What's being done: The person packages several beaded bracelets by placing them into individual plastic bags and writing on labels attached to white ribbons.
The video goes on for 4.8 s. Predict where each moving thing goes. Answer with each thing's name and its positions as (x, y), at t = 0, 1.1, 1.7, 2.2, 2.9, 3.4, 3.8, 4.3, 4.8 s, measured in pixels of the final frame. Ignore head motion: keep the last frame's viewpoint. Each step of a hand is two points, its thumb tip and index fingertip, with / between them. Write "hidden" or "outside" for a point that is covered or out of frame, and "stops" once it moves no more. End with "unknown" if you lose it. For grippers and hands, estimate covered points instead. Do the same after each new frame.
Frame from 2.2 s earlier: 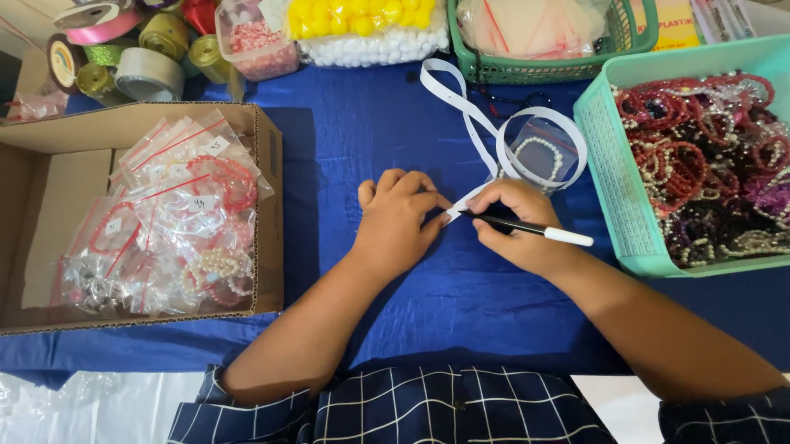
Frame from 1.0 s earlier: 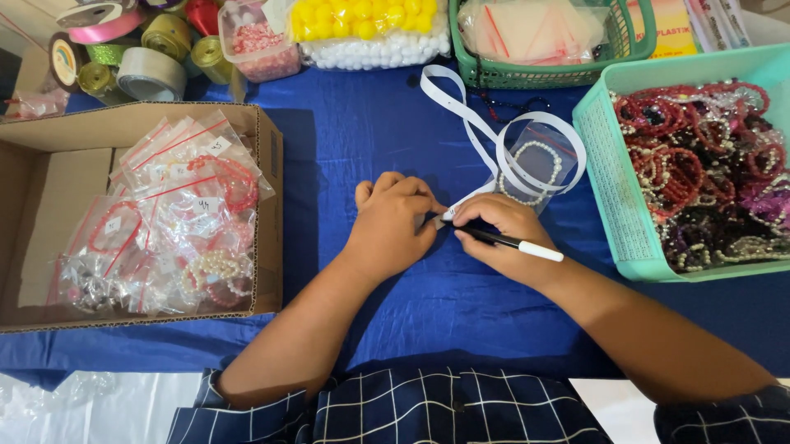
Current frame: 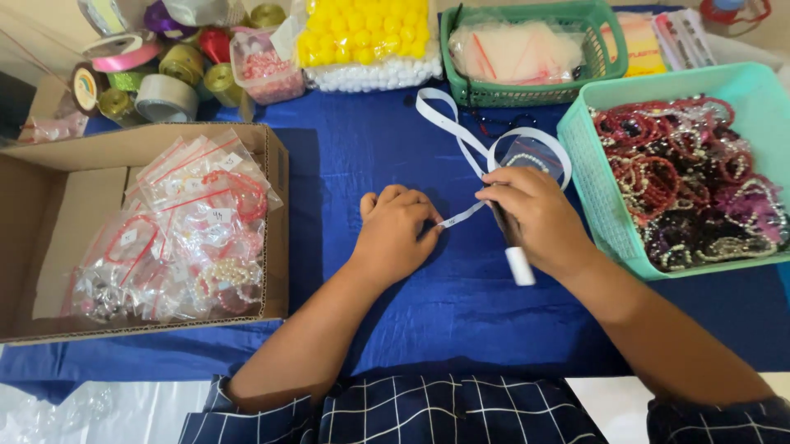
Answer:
black marker with white cap: (507, 231) (368, 101) stops
roll of white label tape: (444, 223) (440, 224) (444, 218) (443, 219) (437, 216) (443, 219) (438, 218) (417, 222) (401, 158)
small white label sticker: (451, 221) (451, 221) (450, 214) (451, 217) (451, 211) (457, 211) (459, 211) (491, 201) (476, 215)
left hand: (437, 232)/(434, 228) (438, 226)/(436, 225) (441, 220)/(442, 216) (440, 223)/(447, 218) (433, 217)/(447, 214) (442, 223)/(449, 220) (434, 219)/(446, 217) (418, 240)/(425, 202) (395, 170)/(390, 143)
right hand: (491, 205)/(484, 193) (394, 112)/(396, 112) (455, 223)/(460, 210) (450, 226)/(454, 206) (467, 211)/(465, 201) (456, 225)/(456, 201) (462, 215)/(459, 196) (487, 203)/(495, 196) (479, 216)/(489, 209)

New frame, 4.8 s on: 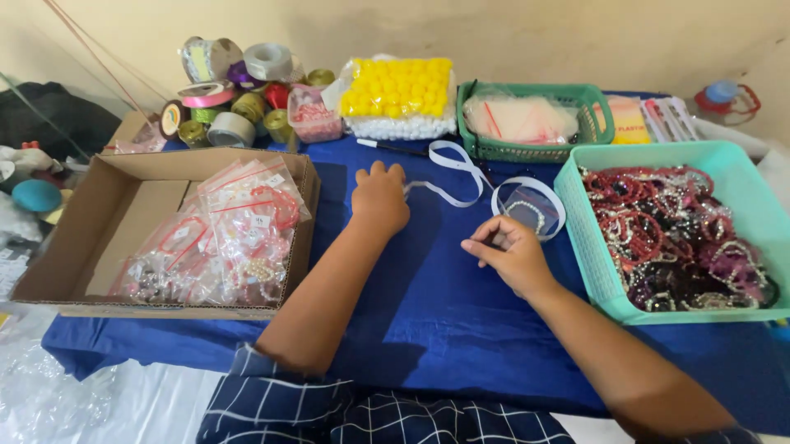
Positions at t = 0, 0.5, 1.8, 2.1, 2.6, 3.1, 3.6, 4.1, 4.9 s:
roll of white label tape: (405, 189) (409, 175) (368, 168) stops
clear bag with white pearl bracelet: (527, 211) (527, 211) (524, 172) (504, 176) (504, 173) (531, 187) (546, 179) (539, 181) (435, 248)
small white label sticker: (467, 244) (462, 251) (448, 295) (471, 249) (493, 231) (525, 214) (534, 223) (531, 225) (466, 235)
left hand: (400, 202)/(398, 178) (405, 172)/(393, 137) (532, 159)/(526, 152) (515, 155)/(527, 127) (504, 151)/(495, 86) (507, 154)/(523, 147) (476, 218)/(475, 224) (496, 142)/(502, 143) (426, 220)/(431, 224)
right hand: (469, 245)/(479, 240) (468, 255)/(467, 244) (458, 297)/(456, 292) (475, 250)/(474, 222) (502, 227)/(504, 204) (546, 200)/(541, 199) (566, 201)/(560, 195) (562, 202)/(554, 198) (469, 242)/(472, 223)

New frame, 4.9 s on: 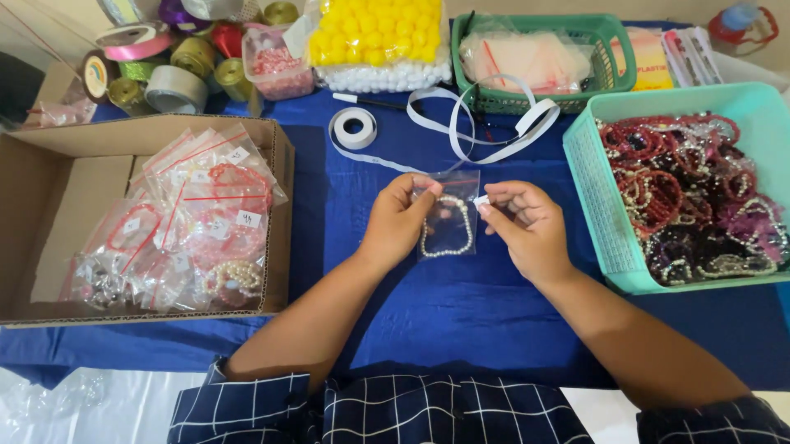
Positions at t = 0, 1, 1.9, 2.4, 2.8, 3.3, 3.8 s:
clear bag with white pearl bracelet: (448, 218) (455, 231) (452, 230) (448, 223) (444, 193) (249, 203) (157, 243)
left hand: (437, 187)/(441, 190) (454, 203)/(456, 201) (459, 214)/(454, 186) (451, 205)/(443, 175) (403, 161)/(426, 160) (426, 168)/(422, 159) (428, 184)/(429, 166)
right hand: (486, 210)/(490, 189) (477, 210)/(478, 196) (485, 204)/(498, 170) (485, 207)/(494, 176) (469, 212)/(478, 178) (284, 211)/(283, 174) (341, 233)/(331, 200)

